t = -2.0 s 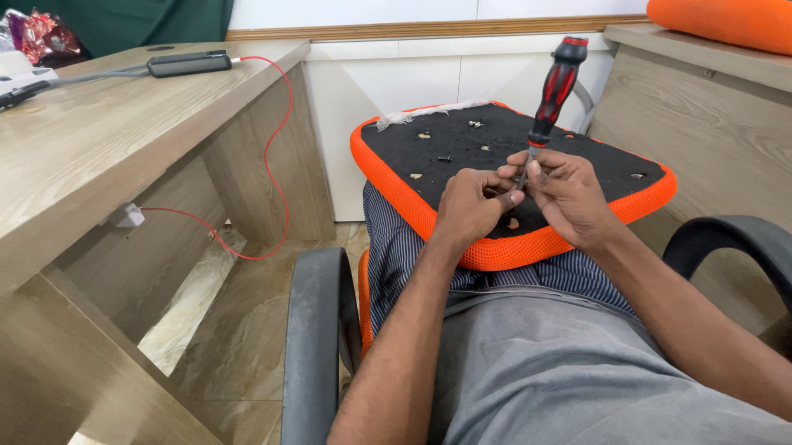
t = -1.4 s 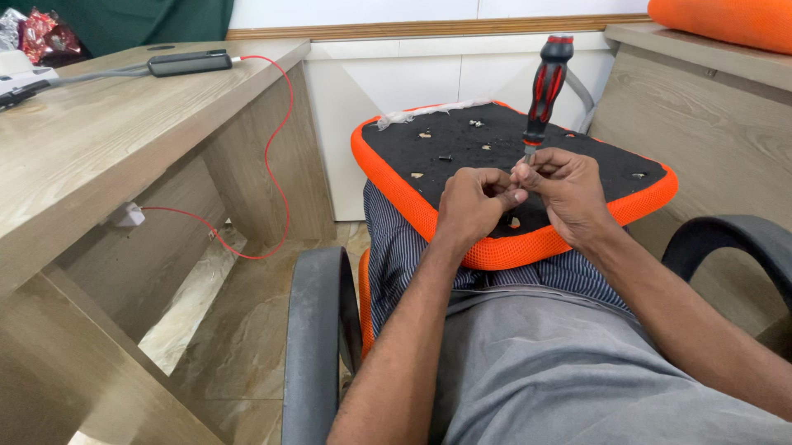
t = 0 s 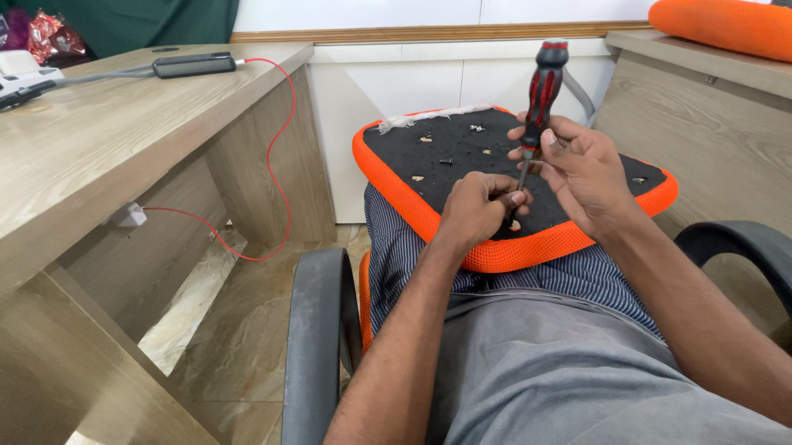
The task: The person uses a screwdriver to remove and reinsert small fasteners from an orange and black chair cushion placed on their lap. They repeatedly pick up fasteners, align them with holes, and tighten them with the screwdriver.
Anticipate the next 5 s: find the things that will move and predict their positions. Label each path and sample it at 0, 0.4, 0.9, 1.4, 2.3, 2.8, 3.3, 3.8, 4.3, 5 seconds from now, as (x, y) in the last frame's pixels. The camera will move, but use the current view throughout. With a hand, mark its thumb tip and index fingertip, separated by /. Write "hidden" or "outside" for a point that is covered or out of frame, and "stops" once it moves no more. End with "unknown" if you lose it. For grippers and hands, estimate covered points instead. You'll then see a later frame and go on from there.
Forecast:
red and black screwdriver: (536, 124) (554, 122) (550, 123) (545, 126) (543, 127) (525, 127) (546, 127) (534, 130) (528, 130) (540, 130)
right hand: (543, 133)/(523, 121) (533, 138)/(548, 114) (537, 132)/(536, 120) (533, 140)/(542, 121) (526, 145)/(537, 127) (540, 131)/(517, 131) (534, 141)/(533, 126) (522, 147)/(537, 128) (536, 138)/(521, 127) (547, 126)/(533, 123)

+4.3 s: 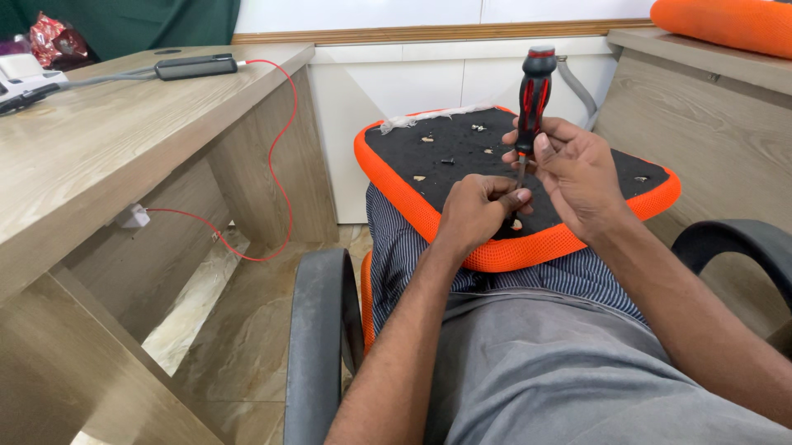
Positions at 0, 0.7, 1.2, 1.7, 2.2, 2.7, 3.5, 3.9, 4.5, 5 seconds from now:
red and black screwdriver: (527, 129) (540, 128) (529, 128) (554, 128) (556, 129) (539, 128) (541, 128) (535, 128) (559, 129) (535, 127)
right hand: (536, 137)/(520, 126) (546, 124)/(532, 122) (537, 137)/(520, 119) (522, 149)/(544, 123) (539, 130)/(549, 114) (539, 139)/(524, 110) (529, 149)/(536, 130) (540, 137)/(526, 118) (523, 146)/(530, 134) (545, 123)/(516, 128)

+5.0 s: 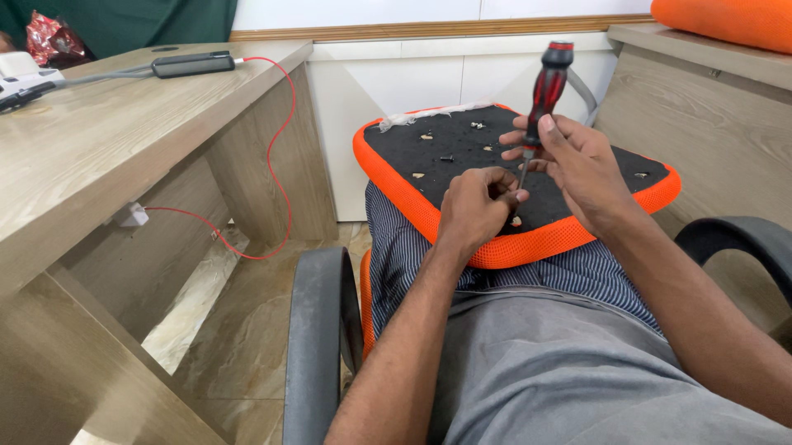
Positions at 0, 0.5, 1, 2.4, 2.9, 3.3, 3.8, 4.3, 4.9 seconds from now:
right hand: (547, 120)/(517, 125) (532, 138)/(531, 125) (538, 134)/(521, 121) (528, 137)/(517, 125) (539, 130)/(529, 112) (526, 138)/(542, 119) (535, 134)/(518, 119) (520, 147)/(542, 123) (533, 138)/(524, 123)

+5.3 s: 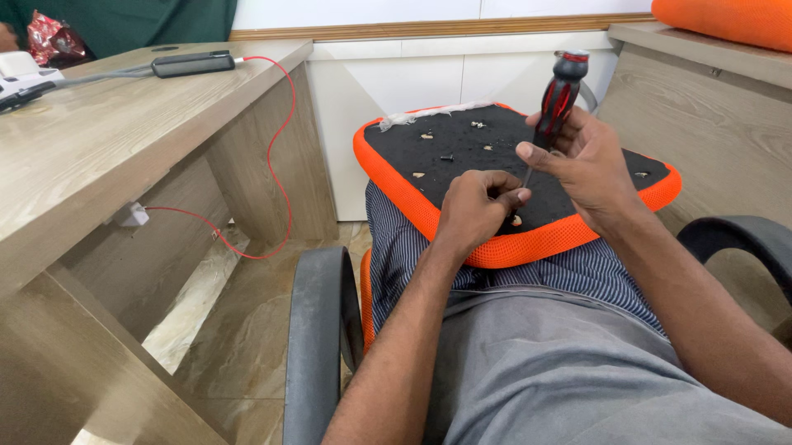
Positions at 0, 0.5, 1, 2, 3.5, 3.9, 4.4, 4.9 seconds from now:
right hand: (522, 149)/(534, 121) (533, 143)/(535, 121) (520, 144)/(539, 123) (518, 145)/(537, 125) (532, 139)/(527, 118) (526, 148)/(539, 119) (537, 139)/(542, 123) (532, 143)/(523, 119)

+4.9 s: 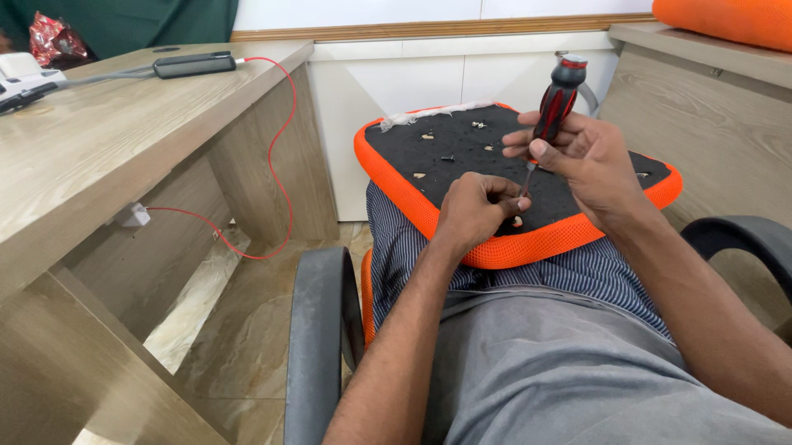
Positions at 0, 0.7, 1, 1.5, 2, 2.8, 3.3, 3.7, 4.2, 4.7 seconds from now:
red and black screwdriver: (544, 132) (538, 133) (555, 132) (550, 132) (545, 131) (536, 131) (549, 131) (610, 100) (617, 152) (619, 148)
left hand: (527, 202)/(524, 199) (530, 193)/(524, 191) (529, 195)/(524, 192) (523, 194)/(524, 196) (522, 195)/(523, 198) (519, 195)/(520, 199) (520, 196)/(520, 201) (503, 179)/(500, 179) (462, 189)/(462, 169) (415, 176)/(382, 178)
right hand: (531, 143)/(522, 119) (526, 144)/(530, 126) (533, 132)/(531, 119) (536, 142)/(541, 126) (539, 144)/(536, 127) (530, 143)/(524, 128) (533, 141)/(530, 133) (599, 106)/(601, 96) (607, 138)/(605, 144) (607, 135)/(607, 140)

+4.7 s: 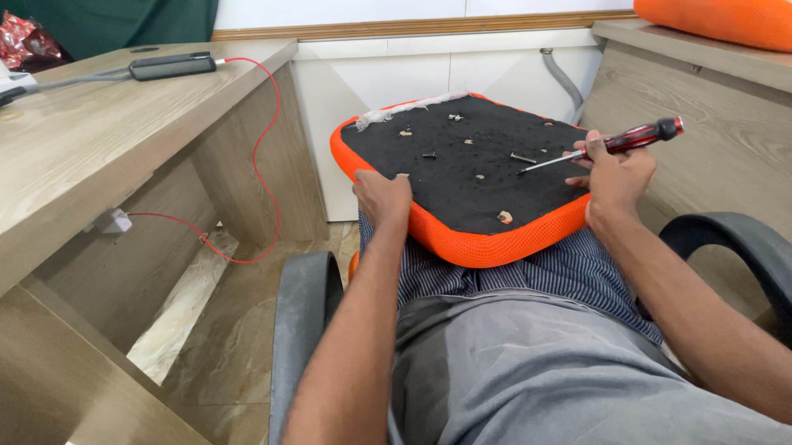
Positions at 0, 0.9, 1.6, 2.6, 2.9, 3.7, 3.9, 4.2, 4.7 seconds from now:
red and black screwdriver: (605, 147) (640, 138) (625, 163) (612, 157) (616, 159) (588, 135) (586, 137) (586, 137) (581, 142)
orange and black chair cushion: (485, 171) (491, 174) (487, 176) (495, 190) (498, 192) (491, 194) stops
short black screw: (428, 156) (428, 156) (428, 156) (428, 156) (428, 156) (495, 204) (499, 208) (496, 213) (491, 222)
left hand: (402, 177)/(369, 178) (435, 201)/(417, 216) (359, 186)/(344, 194) (331, 215)/(313, 216) (333, 222)/(324, 229) (503, 210)/(496, 186) (500, 214)/(511, 192) (497, 210)/(504, 207) (479, 219)/(492, 211)
right hand: (593, 134)/(593, 139) (636, 126)/(631, 130) (623, 149)/(626, 157) (604, 149)/(609, 155) (606, 150)/(614, 156) (604, 113)/(586, 132) (586, 120)/(580, 138) (586, 120)/(583, 137) (582, 127)/(579, 143)

